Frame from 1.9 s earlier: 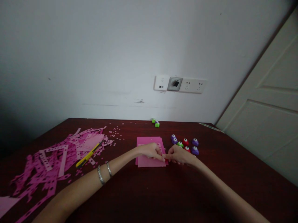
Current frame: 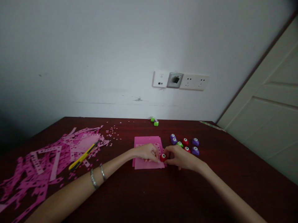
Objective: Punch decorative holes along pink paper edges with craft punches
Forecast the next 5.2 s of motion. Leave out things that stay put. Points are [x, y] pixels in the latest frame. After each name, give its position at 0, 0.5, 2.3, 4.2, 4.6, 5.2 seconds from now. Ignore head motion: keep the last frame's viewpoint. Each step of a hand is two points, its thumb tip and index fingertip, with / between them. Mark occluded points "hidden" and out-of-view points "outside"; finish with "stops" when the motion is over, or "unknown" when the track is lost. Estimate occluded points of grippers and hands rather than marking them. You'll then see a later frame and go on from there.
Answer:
red craft punch: [163, 157] [163, 157] [170, 157] stops
green craft punch: [152, 120] [152, 120] [152, 120] [153, 120] [152, 119] [146, 120]
left hand: [161, 163]/[158, 162] [160, 154]/[156, 146] [163, 172]/[158, 149] [155, 122]/[153, 122] [154, 121]/[151, 121] [147, 124]/[145, 120]
right hand: [165, 162]/[164, 159] [165, 162]/[164, 158] [174, 158]/[174, 159] [174, 148]/[175, 154] [175, 148]/[176, 154] [177, 145]/[180, 152]

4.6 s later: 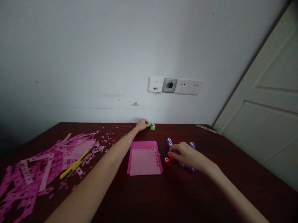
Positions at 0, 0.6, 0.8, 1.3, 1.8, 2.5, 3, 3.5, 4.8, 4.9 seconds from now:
green craft punch: [149, 124] [141, 125] [146, 137] [155, 148] [154, 148] [158, 153] [158, 156] [163, 156] [160, 159] [160, 159]
light pink punched paper sheet: [145, 162] [145, 162] [145, 162] [145, 162] [145, 162] [145, 162] [145, 162] [143, 155] [143, 153] [143, 153]
left hand: [151, 126]/[148, 125] [142, 129]/[140, 125] [146, 141]/[146, 136] [156, 154]/[155, 147] [156, 153]/[153, 147] [137, 158]/[136, 151] [137, 158]/[137, 150] [135, 147]/[134, 147] stops
right hand: [170, 153]/[171, 159] [171, 150]/[175, 157] [168, 149]/[170, 156] [154, 152]/[156, 155] [152, 151]/[154, 154] [158, 155]/[159, 158] [160, 160]/[158, 159] [165, 160]/[163, 157] [162, 164]/[160, 160] [162, 163]/[160, 160]

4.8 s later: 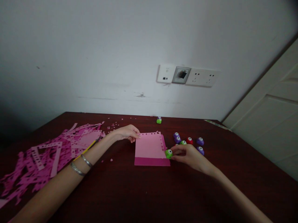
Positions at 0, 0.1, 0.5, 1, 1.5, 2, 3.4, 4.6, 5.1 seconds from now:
green craft punch: [169, 154] [169, 154] [168, 154] [168, 154] [168, 154] [167, 155] [165, 159] stops
light pink punched paper sheet: [150, 146] [150, 146] [150, 146] [150, 147] [150, 146] [150, 147] [151, 152] stops
left hand: [141, 139]/[140, 139] [140, 139]/[140, 139] [141, 139]/[140, 139] [140, 139]/[140, 139] [140, 139]/[139, 139] [140, 140]/[140, 140] [152, 158]/[149, 149] [169, 159]/[160, 162] [165, 159]/[161, 161]
right hand: [171, 158]/[168, 154] [171, 158]/[168, 154] [171, 158]/[168, 154] [170, 158]/[168, 154] [170, 158]/[168, 154] [170, 159]/[167, 155] [169, 161]/[165, 157] [165, 158]/[172, 166] unknown

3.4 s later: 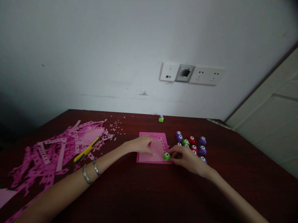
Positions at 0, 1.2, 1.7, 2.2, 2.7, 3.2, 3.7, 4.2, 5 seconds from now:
green craft punch: [167, 157] [167, 157] [167, 158] [167, 157] [167, 157] [169, 156] [185, 164] [185, 167] [185, 167]
left hand: [154, 156]/[151, 147] [172, 156]/[163, 159] [167, 157]/[163, 158] [164, 152]/[159, 152] [146, 147]/[146, 147] [145, 147]/[146, 147] [145, 147]/[146, 146] [144, 147]/[146, 147] [157, 123]/[157, 121]
right hand: [171, 159]/[167, 155] [167, 156]/[174, 164] unknown

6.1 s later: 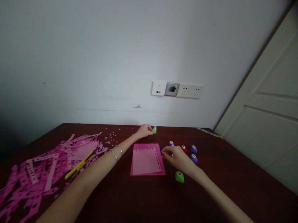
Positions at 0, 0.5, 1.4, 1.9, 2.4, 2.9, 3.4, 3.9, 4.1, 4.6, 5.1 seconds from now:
green craft punch: [154, 131] [153, 147] [157, 148] [161, 150] [161, 148] [163, 147] [158, 151] [160, 152] stops
light pink punched paper sheet: [146, 161] [146, 161] [146, 161] [146, 161] [146, 161] [147, 161] [147, 161] [147, 166] [145, 159] [142, 170] [143, 170]
left hand: [154, 133]/[152, 132] [153, 148]/[150, 146] [156, 153]/[158, 148] [158, 156]/[161, 150] [160, 158]/[163, 153] [142, 156]/[141, 151] [138, 162]/[137, 150] [138, 156]/[136, 156] [136, 152]/[134, 155] [146, 157]/[147, 154] [147, 156]/[149, 156]
right hand: [164, 154]/[161, 157] [162, 152]/[157, 151] [159, 153]/[155, 150] [159, 152]/[159, 149] [163, 154]/[162, 148] [164, 152]/[165, 148] [159, 152]/[156, 153] [161, 156]/[162, 154] stops

